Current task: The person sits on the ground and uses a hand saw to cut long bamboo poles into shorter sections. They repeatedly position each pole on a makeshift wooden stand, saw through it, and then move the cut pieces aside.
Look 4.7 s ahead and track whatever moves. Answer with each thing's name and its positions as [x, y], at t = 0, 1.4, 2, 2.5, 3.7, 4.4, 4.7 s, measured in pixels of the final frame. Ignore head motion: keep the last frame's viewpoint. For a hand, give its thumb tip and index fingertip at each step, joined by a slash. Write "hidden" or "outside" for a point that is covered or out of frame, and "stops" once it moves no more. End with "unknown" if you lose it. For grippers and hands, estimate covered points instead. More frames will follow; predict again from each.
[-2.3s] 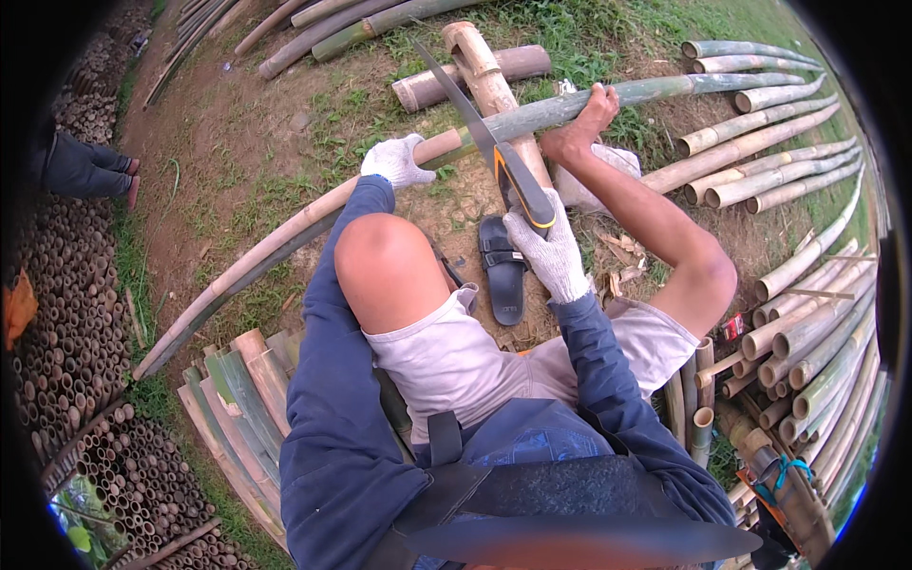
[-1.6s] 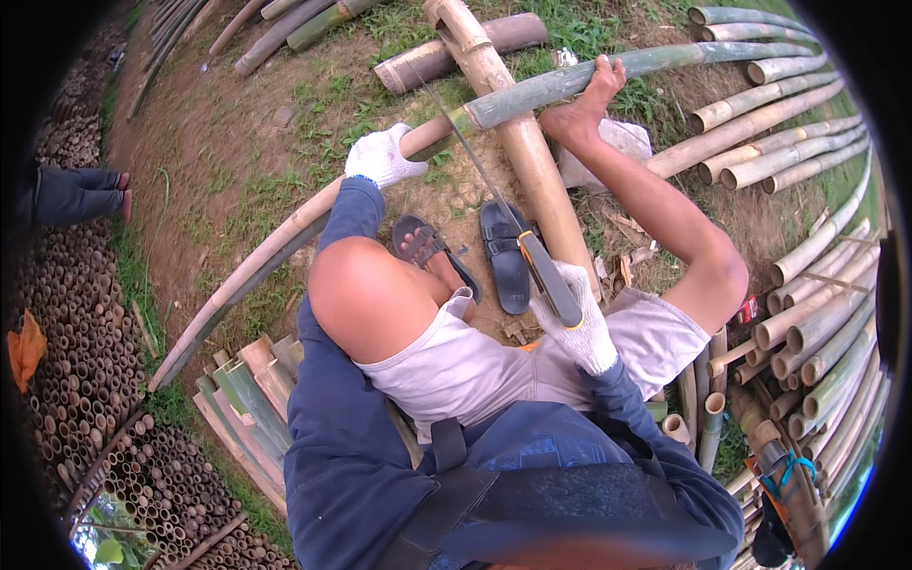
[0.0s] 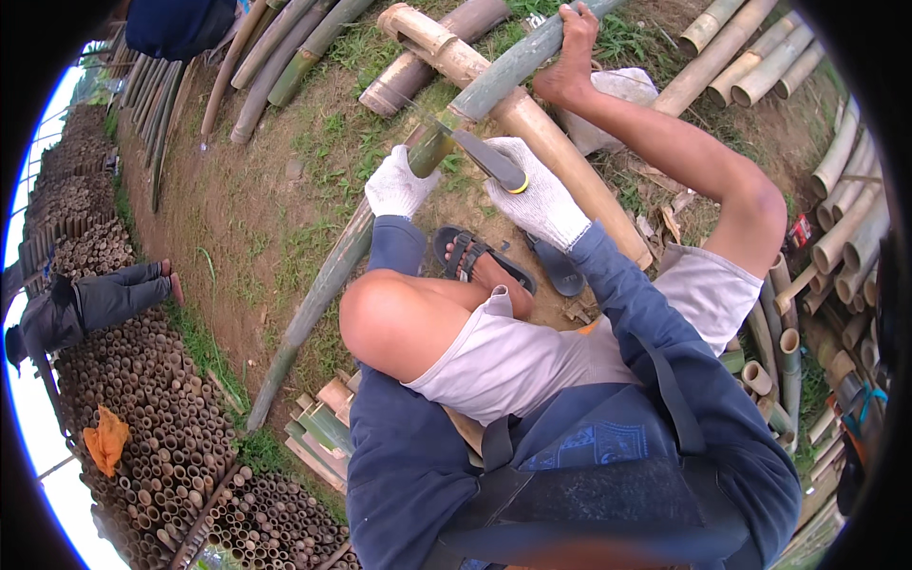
hand saw with black and yellow handle: [459, 138] [518, 208] [504, 195] [447, 142] [460, 133] [471, 146] [560, 238]
long green bamboo pole: [534, 50] [534, 40] [514, 61] [525, 54] [522, 58] [516, 65] [515, 61]
right hand: [494, 189]/[492, 155] [565, 261]/[562, 223] [549, 242]/[545, 207] [481, 176]/[477, 144] [479, 186]/[477, 152] [497, 195]/[494, 166] [617, 328]/[618, 293]

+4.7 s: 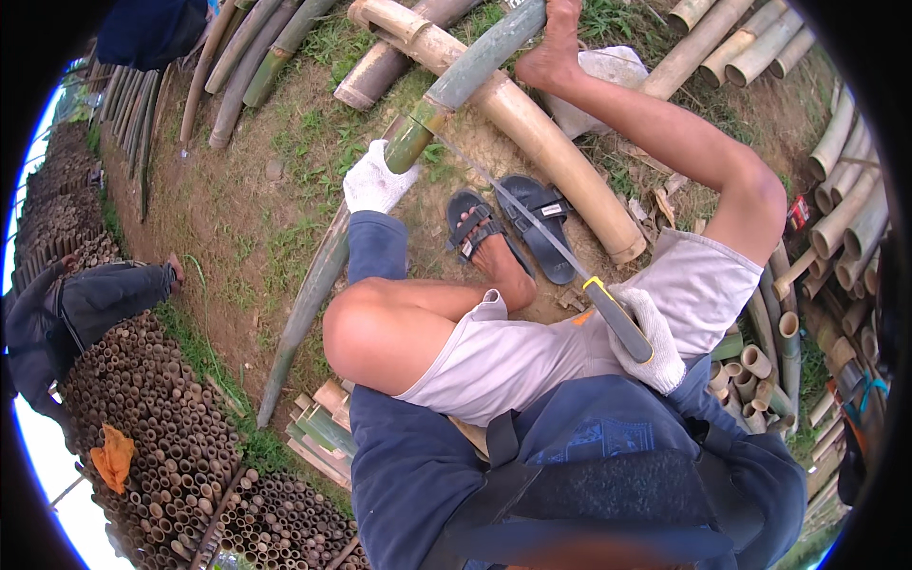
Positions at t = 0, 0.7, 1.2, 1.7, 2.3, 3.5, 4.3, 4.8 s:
hand saw with black and yellow handle: [549, 239] [540, 228] [537, 228] [429, 138] [407, 167] [416, 195] stops
long green bamboo pole: [492, 50] [499, 42] [514, 31] [520, 28] outside stops
green bamboo section: [319, 282] [320, 283] [323, 280] [323, 285] [351, 331] [309, 367] [390, 520] [408, 512]
left hand: [417, 167]/[388, 147] [416, 165]/[389, 147] [414, 165]/[390, 146] [425, 184]/[398, 164] [487, 222]/[468, 201] [306, 421]/[295, 408] [402, 548]/[404, 539] [358, 493]/[363, 505]
right hand: [612, 327]/[611, 291] [597, 306]/[596, 268] [600, 312]/[599, 273] [481, 187]/[475, 155] [487, 180]/[481, 157] outside [342, 336]/[335, 320] [367, 301]/[359, 283]

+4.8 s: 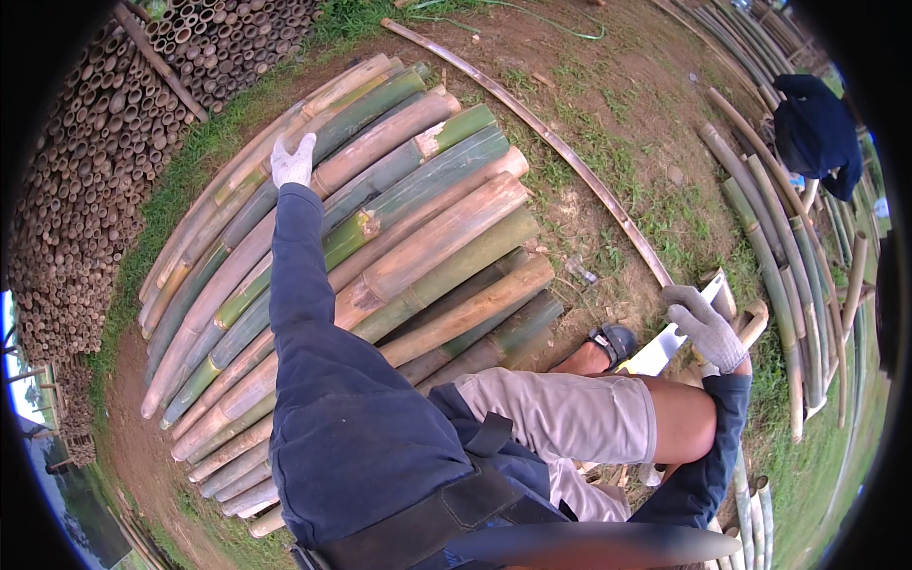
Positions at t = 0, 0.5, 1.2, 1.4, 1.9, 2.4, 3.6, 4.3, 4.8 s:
hand saw with black and yellow handle: [661, 348] [661, 348] [665, 353] [658, 345] [749, 397] [674, 527] [616, 548] [637, 545] [636, 533]
long green bamboo pole: [742, 506] [742, 506] [742, 506] [742, 506] [742, 506] [762, 496] [738, 443] [723, 417] [686, 371]
green bamboo section: [264, 199] [325, 137] hidden hidden hidden hidden hidden hidden hidden
left hand: [309, 135]/[280, 135] [339, 131]/[324, 129] [661, 313]/[661, 286] [644, 328]/[636, 314] [705, 362]/[711, 349] [691, 389]/[718, 374] [640, 271]/[679, 247] [637, 280]/[667, 273] [577, 237]/[598, 224]
right hand: [670, 310]/[665, 292] [743, 433]/[751, 419] [634, 381]/[640, 378] [635, 378]/[642, 376] [653, 378]/[654, 361] [636, 503]/[641, 507] [584, 501]/[583, 505] [595, 486]/[594, 489] [631, 410]/[631, 413]

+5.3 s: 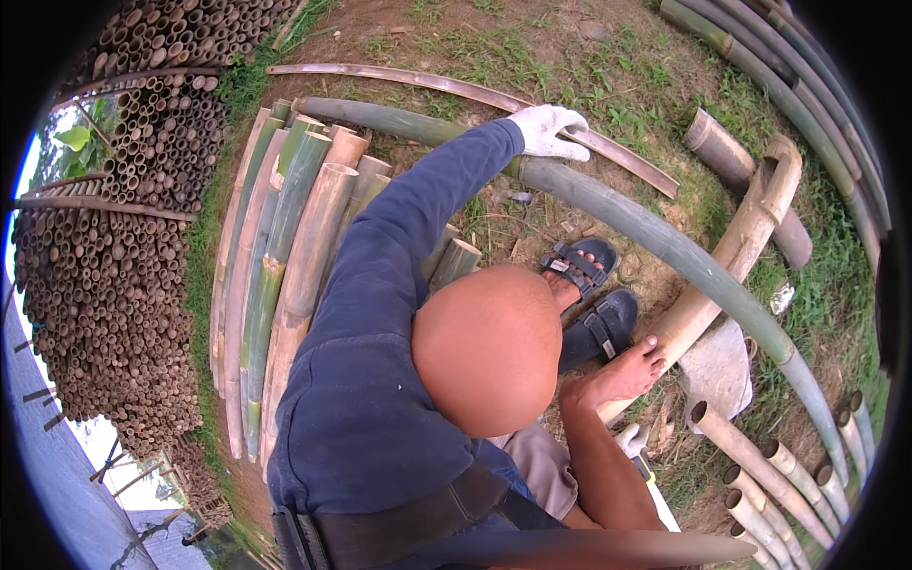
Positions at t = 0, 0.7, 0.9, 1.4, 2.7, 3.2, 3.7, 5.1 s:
long green bamboo pole: [670, 242] [670, 242] [670, 242] [670, 242] [670, 242] [670, 242] [670, 242] [758, 303]
pale split bamboo strip: [492, 97] [624, 113] [646, 210] [654, 346] [561, 166] [678, 231] [737, 278] [625, 135]
left hand: [584, 161]/[584, 128] [592, 119]/[616, 95] [631, 237]/[673, 207] [515, 205]/[529, 178] [635, 238]/[654, 203] [647, 246]/[662, 213] [630, 244]/[662, 212] [464, 133]/[473, 92]
right hand: [654, 339]/[659, 349] [644, 355]/[655, 347] [674, 350]/[696, 333] [647, 402]/[676, 360] [789, 343]/[795, 309] [762, 341]/[788, 310] [740, 317]/[771, 291] [686, 242]/[703, 208]

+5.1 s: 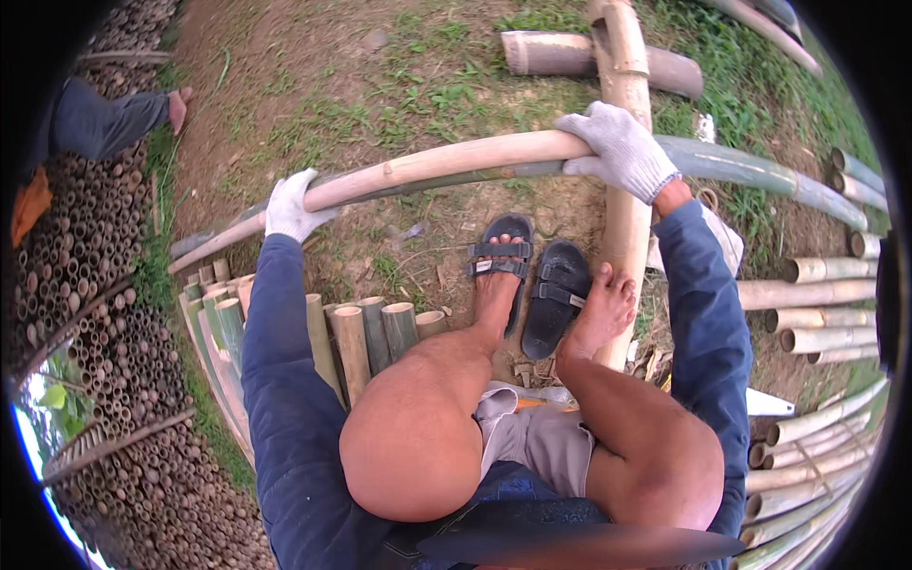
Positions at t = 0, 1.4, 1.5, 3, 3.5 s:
hand saw with black and yellow handle: [765, 405] [765, 405] [765, 405] [750, 462] [757, 443]
long green bamboo pole: [684, 157] [687, 190] [693, 192] [719, 185] [700, 183]
pale split bamboo strip: [363, 182] [368, 209] [374, 207] [373, 195] [404, 184]
left hand: [335, 212]/[317, 174] [368, 230]/[356, 197] [379, 230]/[368, 191] [516, 199]/[511, 150] [515, 203]/[511, 153]
right hand: [570, 165]/[562, 123] [578, 203]/[574, 162] [577, 204]/[576, 164] [714, 162]/[737, 160] [699, 383]/[704, 383]

